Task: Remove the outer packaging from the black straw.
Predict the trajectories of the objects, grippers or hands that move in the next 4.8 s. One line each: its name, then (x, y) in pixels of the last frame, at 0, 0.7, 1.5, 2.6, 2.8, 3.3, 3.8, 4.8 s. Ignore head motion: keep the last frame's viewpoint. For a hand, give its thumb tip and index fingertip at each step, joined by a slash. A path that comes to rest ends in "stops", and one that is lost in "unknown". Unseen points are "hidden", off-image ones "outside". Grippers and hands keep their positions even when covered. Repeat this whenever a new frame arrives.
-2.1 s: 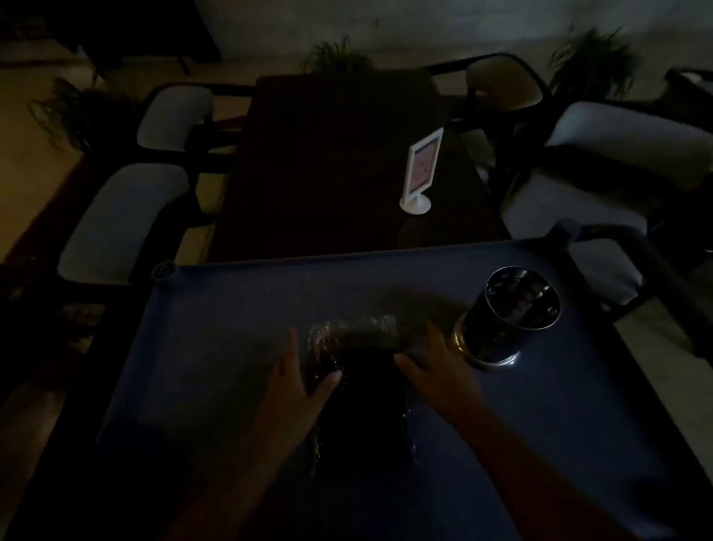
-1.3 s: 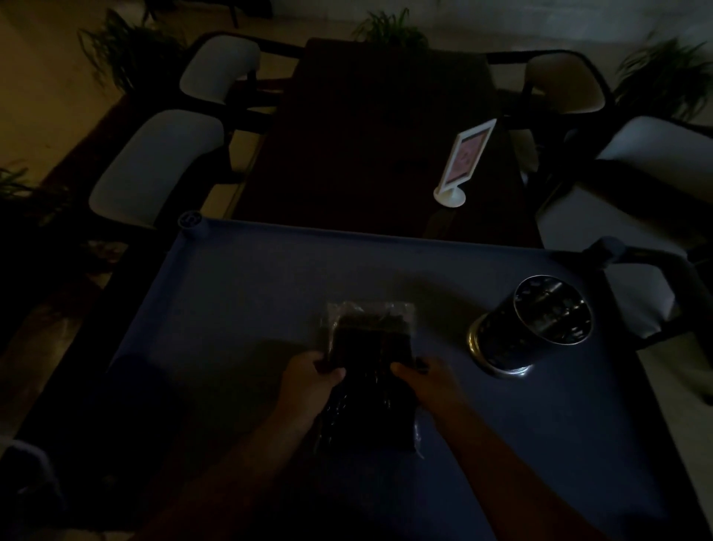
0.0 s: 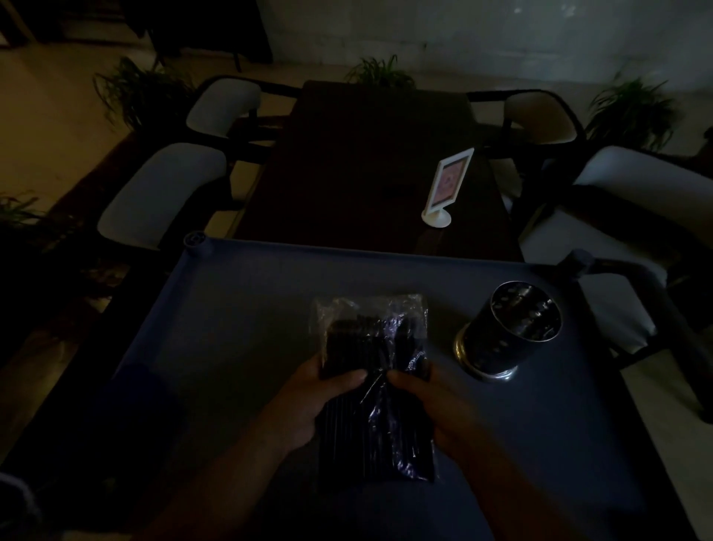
bundle of black straws: (375, 402) (355, 375) (356, 384) (358, 381) (363, 383) (369, 383) (376, 391) (397, 400)
clear plastic straw bag: (374, 390) (355, 366) (357, 351) (359, 370) (364, 371) (372, 369) (380, 376) (401, 381)
left hand: (366, 383)/(365, 359) (363, 356)/(348, 331) (359, 342)/(361, 316) (366, 348)/(361, 326) (368, 352)/(367, 330) (381, 353)/(375, 325) (389, 362)/(384, 337) (399, 369)/(398, 345)
right hand: (386, 379)/(384, 364) (382, 312)/(404, 286) (325, 298)/(344, 293) (372, 288)/(374, 309) (372, 284)/(371, 306) (396, 271)/(401, 281) (421, 269)/(416, 274) (424, 249)/(422, 255)

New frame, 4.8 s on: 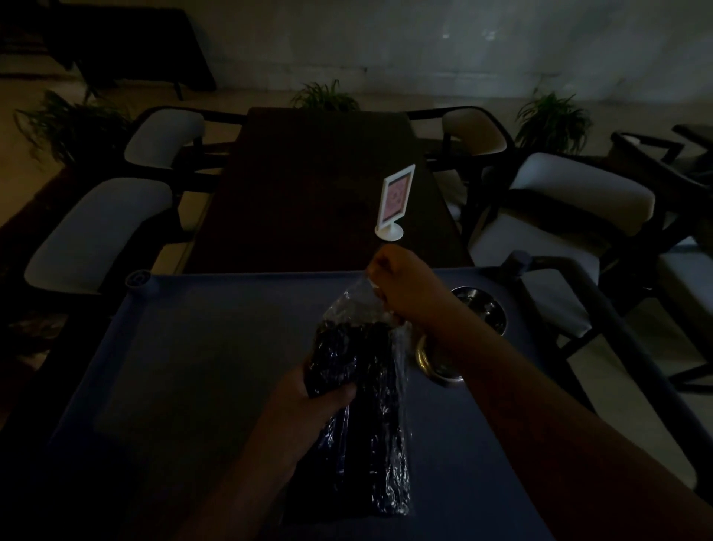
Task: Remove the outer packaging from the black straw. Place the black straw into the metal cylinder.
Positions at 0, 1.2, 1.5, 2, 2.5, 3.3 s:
bundle of black straws: (354, 422) (378, 450) (355, 453) (328, 401) (348, 375) (349, 394)
clear plastic straw bag: (356, 402) (385, 410) (358, 403) (326, 355) (346, 339) (350, 352)
left hand: (357, 388)/(353, 364) (369, 461)/(370, 426) (350, 458)/(341, 405) (326, 409)/(321, 374) (328, 380)/(325, 360) (326, 370)/(319, 348)
right hand: (369, 266)/(368, 273) (342, 250)/(348, 251) (361, 188)/(366, 197) (353, 352)/(352, 323) (365, 366)/(364, 335) (369, 364)/(365, 337)

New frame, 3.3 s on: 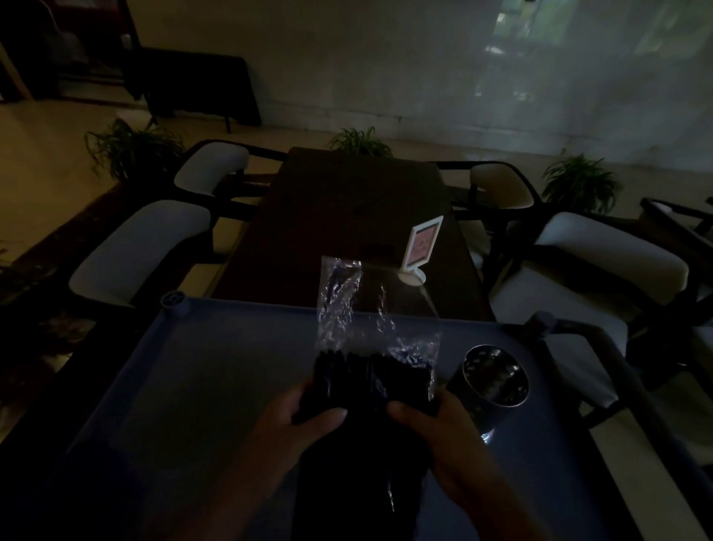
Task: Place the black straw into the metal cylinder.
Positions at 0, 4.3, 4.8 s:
bundle of black straws: (365, 446) hidden (527, 411)
clear plastic straw bag: (370, 402) hidden (514, 406)

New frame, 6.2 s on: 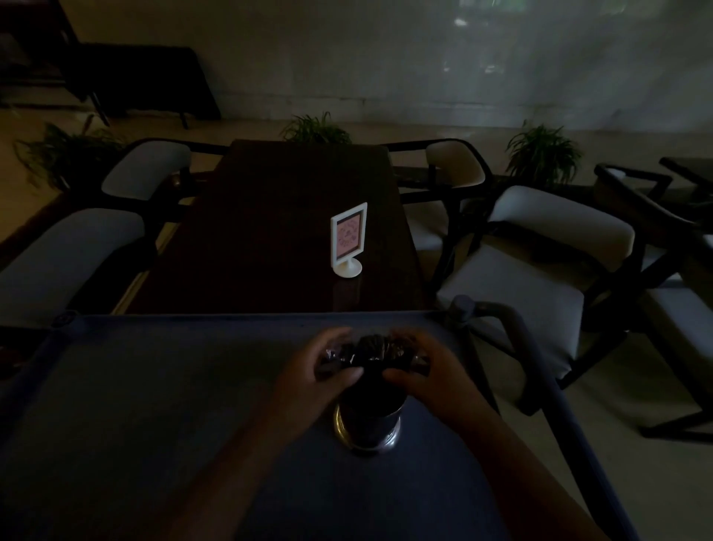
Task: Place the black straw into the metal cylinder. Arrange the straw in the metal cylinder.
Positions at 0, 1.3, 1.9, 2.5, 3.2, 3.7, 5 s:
clear plastic straw bag: (372, 357) (377, 339) (382, 316) (391, 254) (229, 271) (219, 367) (219, 415)
left hand: (358, 370)/(351, 329) (330, 310)/(333, 310) (329, 261)/(332, 269) (303, 114)/(308, 139) (75, 228)/(92, 229) (128, 444)/(136, 434) (356, 411)/(332, 345)
right hand: (386, 373)/(391, 332) (437, 317)/(435, 317) (454, 274)/(452, 280) (501, 145)/(498, 156) (269, 234)/(255, 231) (251, 429)/(241, 424) (391, 416)/(415, 373)

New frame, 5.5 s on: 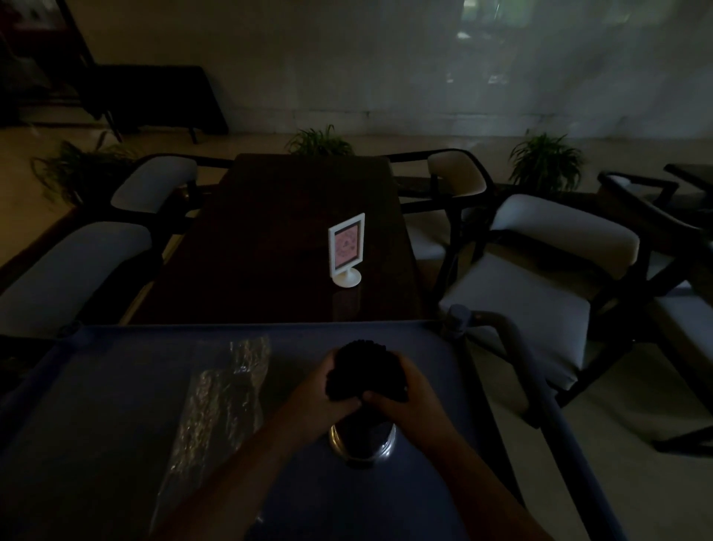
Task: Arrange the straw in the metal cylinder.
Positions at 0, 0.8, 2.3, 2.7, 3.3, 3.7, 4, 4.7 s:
bundle of black straws: (367, 379) (367, 373) hidden (307, 361) (376, 379) (408, 378) (385, 394) (437, 408)
left hand: (363, 400)/(354, 352) (364, 383)/(356, 335) unknown
right hand: (364, 399)/(374, 364) (372, 369)/(376, 355) unknown

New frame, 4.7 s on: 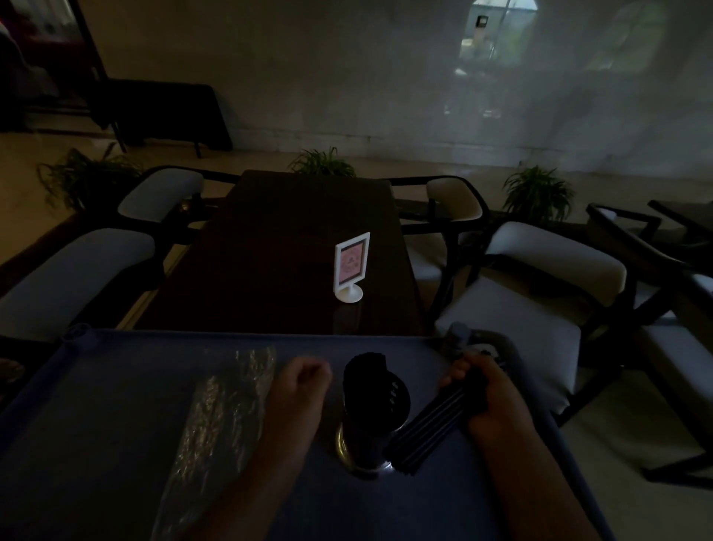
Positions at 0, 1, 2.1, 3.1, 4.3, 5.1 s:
bundle of black straws: (443, 415) (396, 386) (377, 395) (369, 380) (371, 328) (363, 358)
left hand: (326, 368)/(333, 368) (373, 355)/(381, 358) (376, 415)/(365, 380) (380, 353)/(374, 339) (333, 314)/(323, 300) (335, 377)/(357, 381)
right hand: (463, 349)/(466, 360) (393, 361)/(400, 350) (387, 402)/(383, 387) (381, 399)/(384, 384) (403, 290)/(390, 289) (323, 329)/(335, 308)

